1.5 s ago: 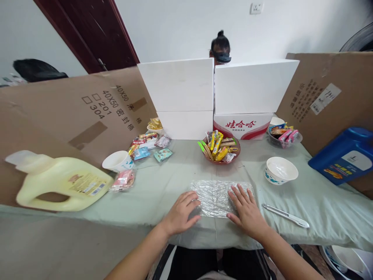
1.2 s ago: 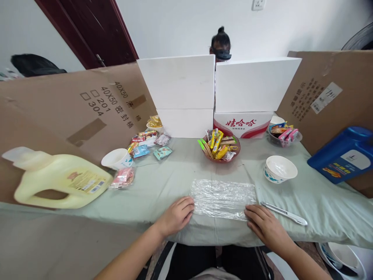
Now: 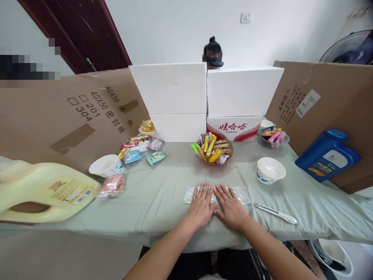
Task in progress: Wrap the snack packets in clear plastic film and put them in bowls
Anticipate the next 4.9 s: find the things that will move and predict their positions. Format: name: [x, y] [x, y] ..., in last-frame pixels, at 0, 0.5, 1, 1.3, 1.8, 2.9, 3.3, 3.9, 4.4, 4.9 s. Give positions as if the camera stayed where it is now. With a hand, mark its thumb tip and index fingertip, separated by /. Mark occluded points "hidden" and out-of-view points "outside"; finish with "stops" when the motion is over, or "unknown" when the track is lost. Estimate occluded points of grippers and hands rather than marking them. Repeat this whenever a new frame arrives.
clear plastic film: [216, 194] [218, 204] [220, 218] [217, 207] [211, 205] [217, 210] [217, 215] [213, 202] [213, 203] [205, 198]
left hand: [214, 201]/[212, 187] [203, 200]/[203, 195] [219, 221]/[223, 221] [207, 218]/[210, 199] [212, 221]/[218, 218] [212, 202]/[216, 194] [216, 211]/[218, 205] [206, 205]/[215, 190] [207, 195]/[213, 191] [201, 192]/[205, 192]
right hand: [216, 208]/[215, 189] [242, 233]/[239, 212] [244, 252]/[237, 258] [218, 194]/[213, 192] [212, 189]/[212, 189] [226, 238]/[214, 225] [224, 232]/[215, 231] [219, 195]/[218, 199] [218, 195]/[218, 195] [205, 220]/[208, 195]

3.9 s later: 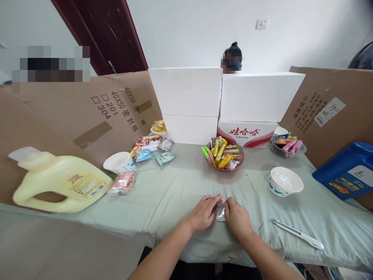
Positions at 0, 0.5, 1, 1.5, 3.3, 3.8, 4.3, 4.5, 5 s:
clear plastic film: [221, 210] [221, 211] [213, 204] [206, 198] [209, 199] [210, 197] [211, 195] [214, 197] [214, 215]
teal snack packet: [165, 158] [165, 158] [165, 158] [165, 158] [165, 158] [166, 157] [212, 204] [216, 206] [217, 210]
white utility knife: [298, 233] [298, 233] [298, 233] [298, 233] [298, 233] [298, 233] [289, 232] [286, 232] [287, 226]
left hand: [214, 212]/[224, 198] [215, 202]/[221, 198] [209, 198]/[213, 198] [208, 196]/[209, 196] [207, 200]/[210, 196] [170, 162]/[168, 155] [210, 190]/[209, 187] [213, 192]/[214, 188] [220, 222]/[213, 213]
right hand: [228, 203]/[227, 207] [227, 203]/[226, 203] [212, 228]/[216, 201] [215, 231]/[215, 208] unknown

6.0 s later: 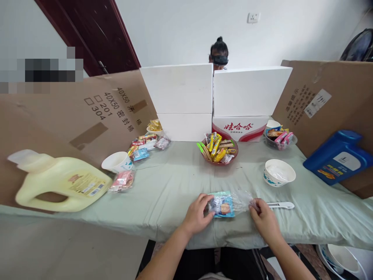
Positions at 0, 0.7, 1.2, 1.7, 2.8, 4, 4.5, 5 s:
clear plastic film: [235, 203] [214, 207] [210, 200] [227, 218] [225, 205] [217, 202] [222, 212] [220, 202]
teal snack packet: [222, 205] [213, 206] [216, 207] [211, 208] [233, 145] [233, 150] stops
left hand: [212, 213]/[214, 198] [188, 202]/[185, 201] [212, 202]/[214, 191] [211, 233]/[209, 232] [209, 216]/[211, 204] [204, 231]/[209, 222] [191, 216]/[194, 211] [200, 208]/[199, 197]
right hand: [251, 206]/[250, 204] [241, 200]/[238, 199] [227, 196]/[222, 193] [220, 209]/[216, 195] [226, 146]/[230, 145] [226, 230]/[222, 203] [242, 228]/[237, 222] [245, 200]/[242, 203]

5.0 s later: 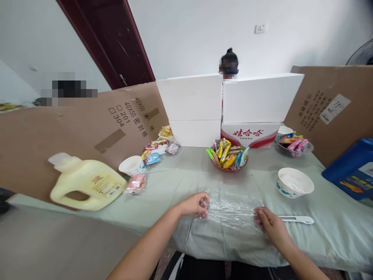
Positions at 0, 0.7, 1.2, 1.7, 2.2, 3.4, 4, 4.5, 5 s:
clear plastic film: [231, 213] [230, 210] [230, 211] [234, 212] [224, 214] [225, 215] [228, 217] [226, 220] [226, 211]
left hand: [211, 218]/[209, 206] [206, 200]/[207, 191] [220, 209]/[225, 202] [236, 229]/[238, 205] [198, 209]/[198, 195] [245, 214]/[253, 212] [220, 201]/[223, 197] [198, 238]/[204, 233] [198, 202]/[201, 203]
right hand: [258, 213]/[254, 217] [256, 200]/[253, 201] [249, 200]/[248, 201] [245, 206]/[242, 198] [252, 229]/[255, 211] [266, 241]/[259, 235] [249, 246]/[242, 232] [257, 247]/[252, 245] [255, 211]/[252, 212]

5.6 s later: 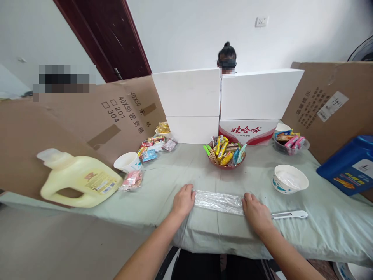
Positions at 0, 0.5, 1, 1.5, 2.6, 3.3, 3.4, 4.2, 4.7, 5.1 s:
clear plastic film: [219, 202] [222, 203] [239, 218] [237, 211] [236, 208] [234, 209] [235, 211] [235, 187] [239, 217] [237, 211]
left hand: [192, 192]/[194, 190] [216, 213]/[212, 193] [232, 213]/[231, 200] [227, 223]/[236, 221] [230, 210]/[231, 211] [221, 204]/[232, 204] [222, 205]/[232, 205] [232, 192]/[228, 179] [230, 223]/[236, 218] [231, 212]/[232, 202]
right hand: [246, 199]/[246, 200] [232, 225]/[231, 200] [264, 252]/[254, 247] [240, 201]/[236, 202] [241, 191]/[238, 185] [235, 238]/[229, 223] [231, 244]/[227, 240] [244, 193]/[242, 189] [245, 232]/[240, 225] [243, 210]/[242, 202]

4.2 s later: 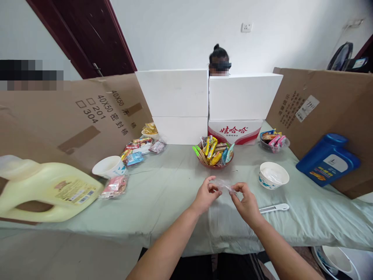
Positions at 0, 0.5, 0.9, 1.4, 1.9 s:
clear plastic film: [223, 186] [228, 215] [226, 209] [224, 216] [221, 223]
left hand: [221, 192]/[217, 179] [219, 222]/[225, 217] [220, 211]/[221, 201] [219, 211]/[223, 206] [209, 212]/[211, 207]
right hand: [232, 192]/[231, 188] [233, 229]/[229, 223] [232, 208]/[231, 200] [222, 221]/[220, 205] [223, 237]/[217, 216]

